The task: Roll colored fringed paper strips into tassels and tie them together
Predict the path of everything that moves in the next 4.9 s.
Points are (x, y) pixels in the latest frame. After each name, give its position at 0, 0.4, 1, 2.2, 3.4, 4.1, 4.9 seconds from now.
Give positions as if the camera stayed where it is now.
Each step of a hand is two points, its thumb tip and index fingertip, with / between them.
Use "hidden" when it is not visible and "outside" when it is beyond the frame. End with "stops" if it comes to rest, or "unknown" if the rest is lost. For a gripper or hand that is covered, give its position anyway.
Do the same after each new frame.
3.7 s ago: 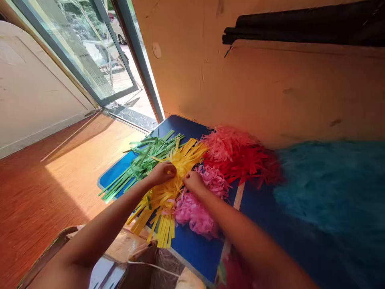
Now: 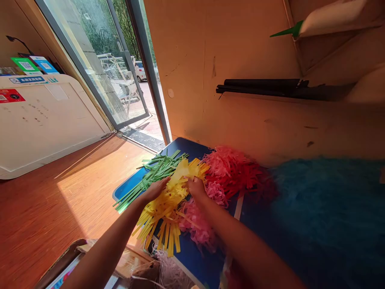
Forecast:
yellow fringed paper sheet: (182, 182) (186, 178) (265, 146) (281, 240) (274, 242) (283, 251) (282, 256)

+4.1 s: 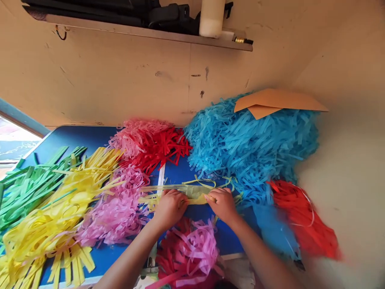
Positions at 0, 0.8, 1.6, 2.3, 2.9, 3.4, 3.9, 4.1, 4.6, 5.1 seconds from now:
left hand: (186, 200)/(186, 204) (187, 192)/(184, 194) (192, 207)/(193, 201) (188, 196)/(190, 199) (187, 190)/(183, 195) (191, 196)/(193, 194) (187, 195)/(190, 197) (184, 193)/(184, 195) (184, 190)/(181, 194) (188, 194)/(192, 194)
right hand: (206, 195)/(208, 202) (208, 192)/(210, 196) (213, 198)/(205, 194) (206, 196)/(205, 196) (207, 186)/(211, 190) (202, 192)/(204, 194) (206, 191)/(205, 194) (209, 190)/(208, 193) (206, 187)/(209, 190) (200, 189)/(201, 193)

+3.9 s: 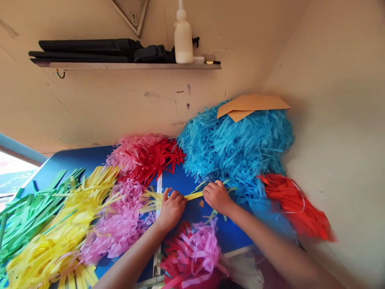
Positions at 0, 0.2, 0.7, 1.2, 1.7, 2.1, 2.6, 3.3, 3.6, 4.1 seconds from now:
yellow fringed paper sheet: (194, 196) (193, 196) (193, 196) (192, 194) (190, 195) (191, 196) (193, 200) (192, 198) (187, 198) (193, 227)
left hand: (185, 200)/(188, 202) (182, 199)/(183, 201) (182, 196)/(180, 200) (186, 199)/(190, 199) (187, 196)/(188, 196) (185, 197)/(188, 198) (182, 202)/(182, 204) (189, 202)/(193, 203) (184, 200)/(190, 199) (179, 205)/(184, 205)
right hand: (202, 194)/(203, 197) (205, 193)/(205, 195) (203, 190)/(206, 193) (197, 193)/(199, 197) (194, 192)/(196, 193) (197, 193)/(198, 196) (204, 197)/(205, 198) (196, 198)/(197, 202) (189, 197)/(188, 199) (182, 214)/(186, 210)

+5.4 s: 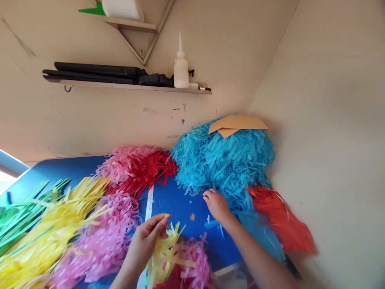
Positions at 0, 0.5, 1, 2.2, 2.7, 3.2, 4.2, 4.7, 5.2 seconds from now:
yellow fringed paper sheet: (164, 249) (173, 254) (172, 256) (177, 254) (178, 250) (198, 233) (188, 229) (204, 227) (204, 239)
white string: (287, 212) (287, 212) (287, 212) (287, 212) (287, 212) (287, 212) (287, 212) (271, 184) (284, 209)
left hand: (171, 218)/(172, 216) (178, 222)/(176, 229) (181, 227)/(181, 227) (186, 229)/(187, 232) (186, 230)/(186, 231) (195, 233)/(199, 234) (210, 232)/(215, 235) (212, 238)/(210, 237) (209, 233)/(206, 229)
right hand: (203, 198)/(200, 199) (181, 222)/(183, 213) (185, 225)/(183, 222) (190, 228)/(191, 229) (194, 230)/(194, 232) (204, 230)/(202, 234) (219, 230)/(218, 233) (274, 184)/(271, 185) (279, 184)/(275, 185)

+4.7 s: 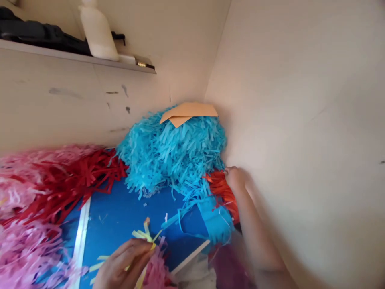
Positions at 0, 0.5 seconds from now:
yellow fringed paper sheet: (144, 245) (143, 261)
white string: (224, 172) (233, 192)
left hand: (152, 257)/(153, 254) (149, 252)/(149, 246)

